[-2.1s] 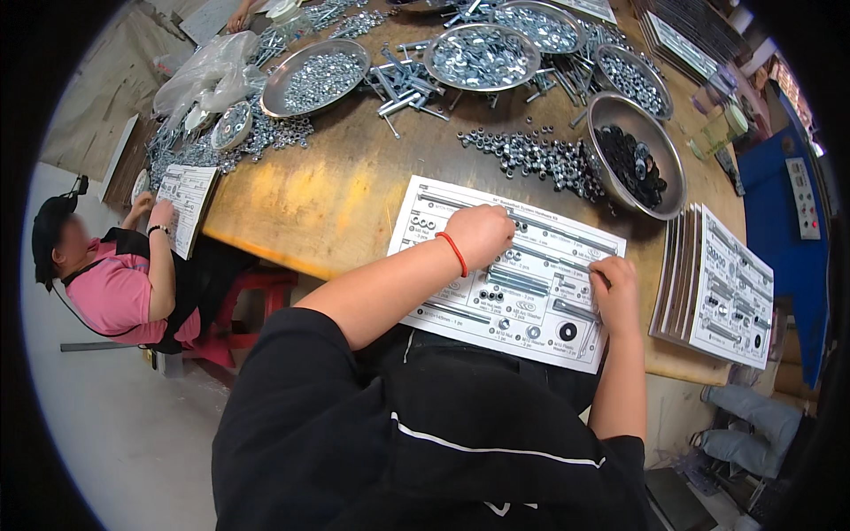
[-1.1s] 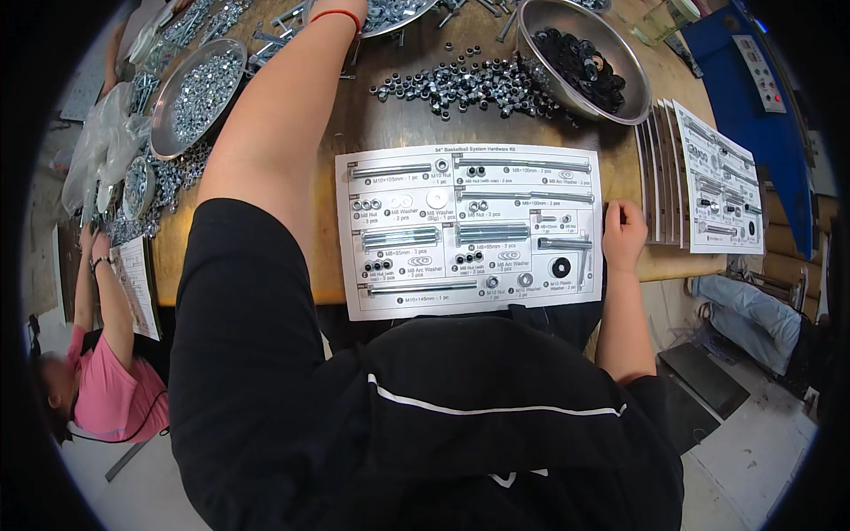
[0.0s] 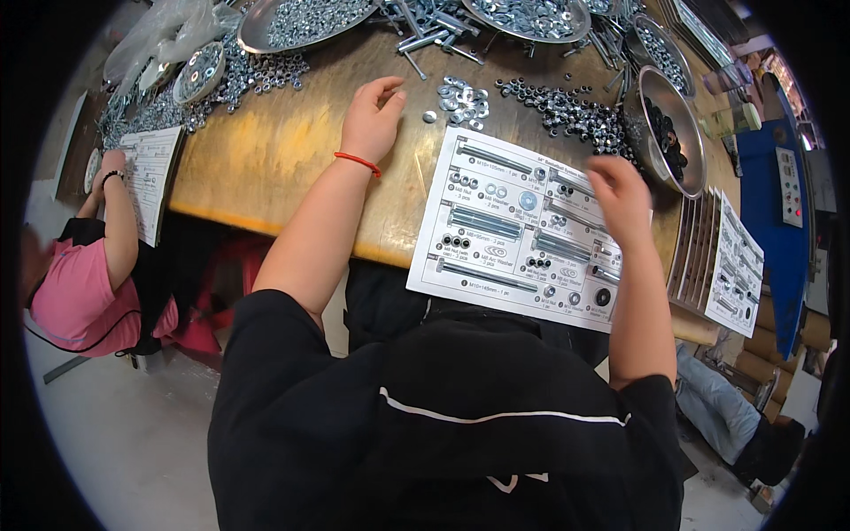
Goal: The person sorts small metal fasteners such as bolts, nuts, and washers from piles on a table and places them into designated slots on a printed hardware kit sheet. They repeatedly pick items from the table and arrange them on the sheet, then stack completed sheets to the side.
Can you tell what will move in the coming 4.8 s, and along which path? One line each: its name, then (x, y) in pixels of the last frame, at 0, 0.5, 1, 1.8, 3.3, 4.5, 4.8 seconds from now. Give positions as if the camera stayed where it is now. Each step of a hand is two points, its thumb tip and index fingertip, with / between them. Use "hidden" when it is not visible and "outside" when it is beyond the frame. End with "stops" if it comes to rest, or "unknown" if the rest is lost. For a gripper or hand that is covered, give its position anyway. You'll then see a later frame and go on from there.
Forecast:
small stack of arc washers: hidden hidden (485, 110) (500, 256) stops
left hand: (400, 94)/(398, 83) (402, 93)/(401, 88) (405, 91)/(404, 90) (486, 257)/(489, 241) (406, 167)/(404, 163) (412, 166)/(409, 165) unknown
right hand: (592, 177)/(593, 166) (495, 111)/(502, 109) (481, 117)/(487, 114) (513, 270)/(514, 253) (500, 135)/(503, 123) (459, 114)/(463, 107) (478, 114)/(480, 110)

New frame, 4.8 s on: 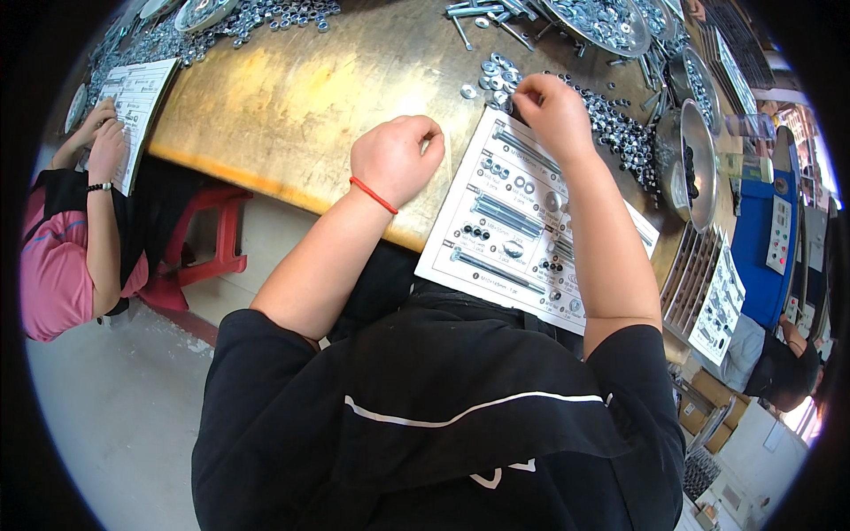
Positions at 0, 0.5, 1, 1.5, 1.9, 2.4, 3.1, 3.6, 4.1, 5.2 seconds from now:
small stack of arc washers: hidden hidden (510, 101) (512, 99) (581, 273) (581, 283) stops
small stack of arc washers: hidden hidden hidden hidden hidden hidden hidden (556, 129) (617, 261) (640, 237)
right hand: (515, 99)/(518, 96) (512, 106)/(509, 97) (508, 107)/(511, 100) (509, 102)/(517, 93) (585, 268)/(582, 266) (594, 284)/(599, 268) (596, 298)/(602, 286) (602, 292)/(612, 280) (617, 273)/(628, 266) (639, 283)/(644, 276)

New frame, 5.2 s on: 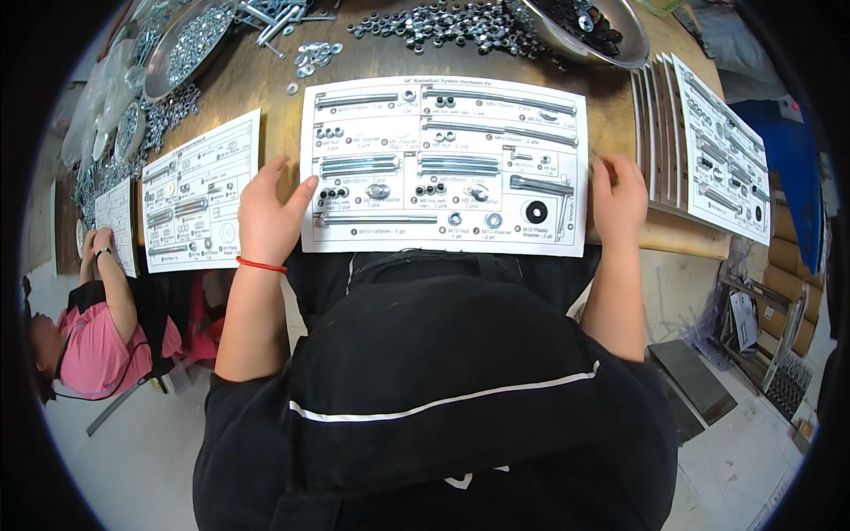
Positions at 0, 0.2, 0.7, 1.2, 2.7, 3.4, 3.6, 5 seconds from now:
printed hardware kit sheet: (445, 166) (444, 166) (447, 157) (444, 155) (435, 158) (439, 151) (444, 149) (710, 163)
left hand: (314, 180)/(289, 162) (327, 187)/(307, 160) (315, 165)/(307, 147) (305, 155)/(303, 140) (280, 149)/(283, 141) (283, 144)/(294, 135) (261, 150)/(276, 134) (672, 108)/(663, 102)
right hand: (596, 168)/(599, 157) (584, 203)/(592, 186) (479, 194)/(487, 176) (533, 189)/(542, 170) (563, 210)/(570, 190) (573, 192)/(581, 170) (597, 187)/(606, 157) (777, 197)/(776, 194)

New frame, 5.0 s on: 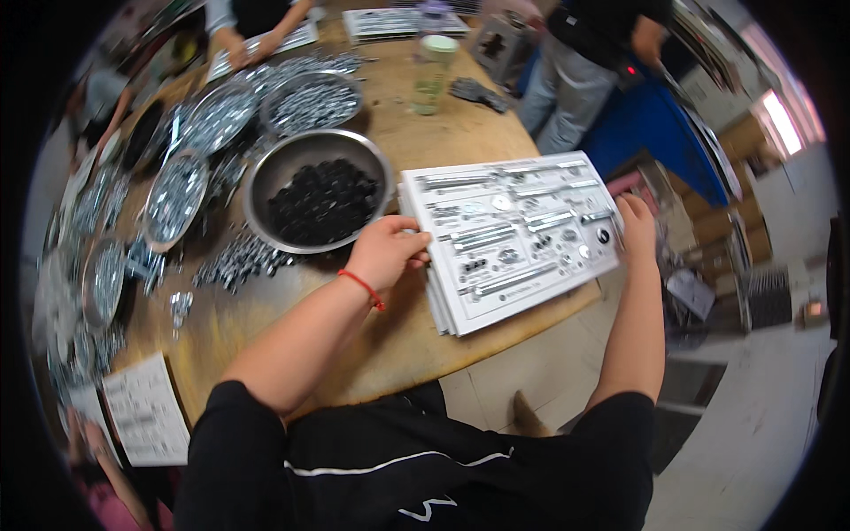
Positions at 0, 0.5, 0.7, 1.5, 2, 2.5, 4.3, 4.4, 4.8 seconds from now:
printed hardware kit sheet: (146, 412) (146, 412) (146, 412) (176, 407) (267, 369) (284, 362) stops
left hand: (426, 237)/(425, 230) (236, 332)/(233, 317) (147, 393)/(136, 392) (143, 454)/(144, 448) (220, 437)/(221, 443) (181, 340)/(180, 338) (250, 408)/(245, 396) stops
right hand: (623, 200)/(624, 196) (355, 338)/(340, 322) (264, 390)/(251, 374) (208, 357)/(201, 327) (346, 278)/(351, 257) (213, 305)/(206, 298) (261, 407)/(257, 398) stops

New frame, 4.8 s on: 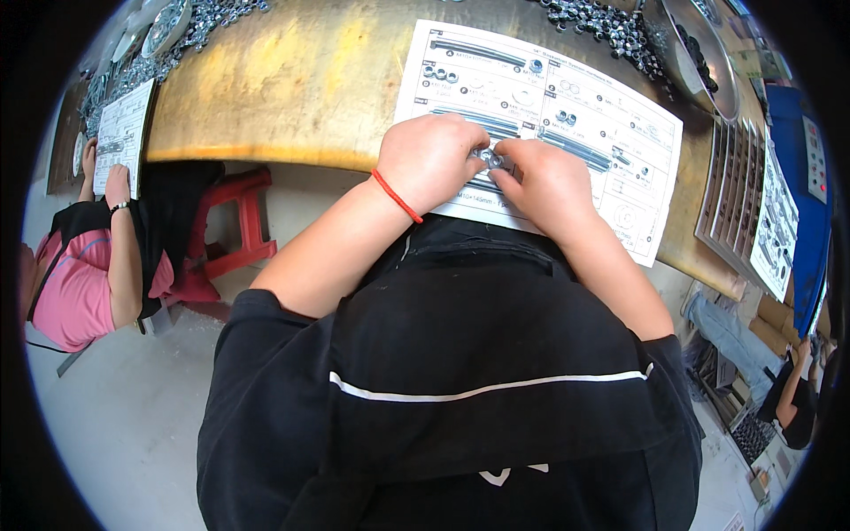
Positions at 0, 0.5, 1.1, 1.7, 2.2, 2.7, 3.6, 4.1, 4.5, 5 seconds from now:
small stack of arc washers: hidden hidden outside outside (451, 19) (408, 13) (458, 12) (583, 185) stops
left hand: (478, 162)/(478, 143) (426, 71)/(416, 52) (420, 12)/(411, 6) (422, 2)/outside (402, 16)/(394, 19) outside outside (506, 64)/(511, 41) (557, 185)/(562, 168) (570, 187)/(571, 168)
right hand: (501, 170)/(503, 159) (533, 108)/(534, 90) (442, 1)/outside (438, 2)/(452, 2) (459, 25)/(462, 20) (416, 20)/(428, 16) (473, 22)/(472, 10) (590, 196)/(586, 186) (582, 198)/(585, 179) (591, 198)/(594, 175)

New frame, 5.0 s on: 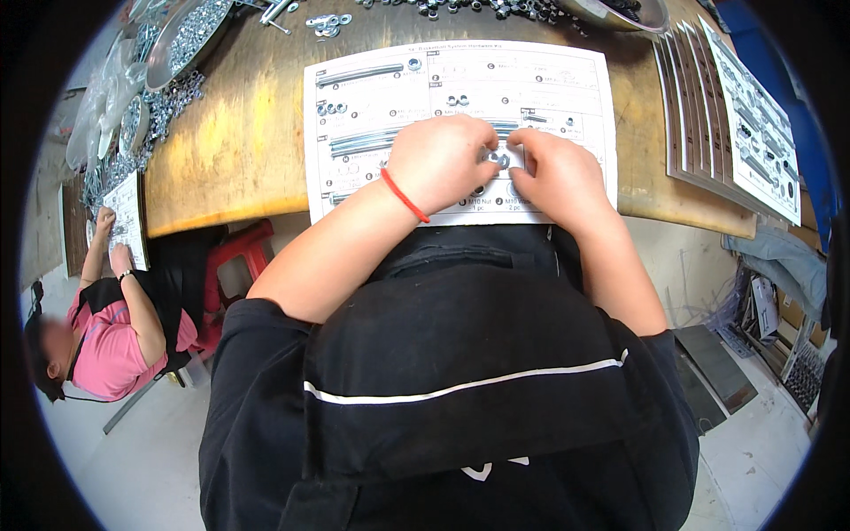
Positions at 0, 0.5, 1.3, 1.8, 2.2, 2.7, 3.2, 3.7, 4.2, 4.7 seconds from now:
L-shaped metal socket wrench: hidden hidden (291, 8) (237, 29) (577, 123) (567, 155) stops
small stack of arc washers: hidden hidden hidden hidden hidden hidden hidden (358, 23) (578, 55) (572, 86)
left hand: (490, 167)/(487, 148) (489, 168)/(484, 155) (287, 28)/(272, 30) (240, 42)/(233, 29) (520, 181)/(534, 161) (339, 99)/(332, 84) (332, 31)/(324, 28) (339, 32)/(333, 29) (326, 29)/(322, 27) (319, 33)/(317, 32)
right hand: (518, 171)/(516, 147) (511, 169)/(513, 153) (594, 137)/(596, 134) (563, 120)/(566, 108) (570, 145)/(560, 123) (584, 166)/(584, 148) (408, 28)/(404, 24) (359, 25)/(366, 18) (576, 55)/(581, 59) (576, 97)/(578, 84)

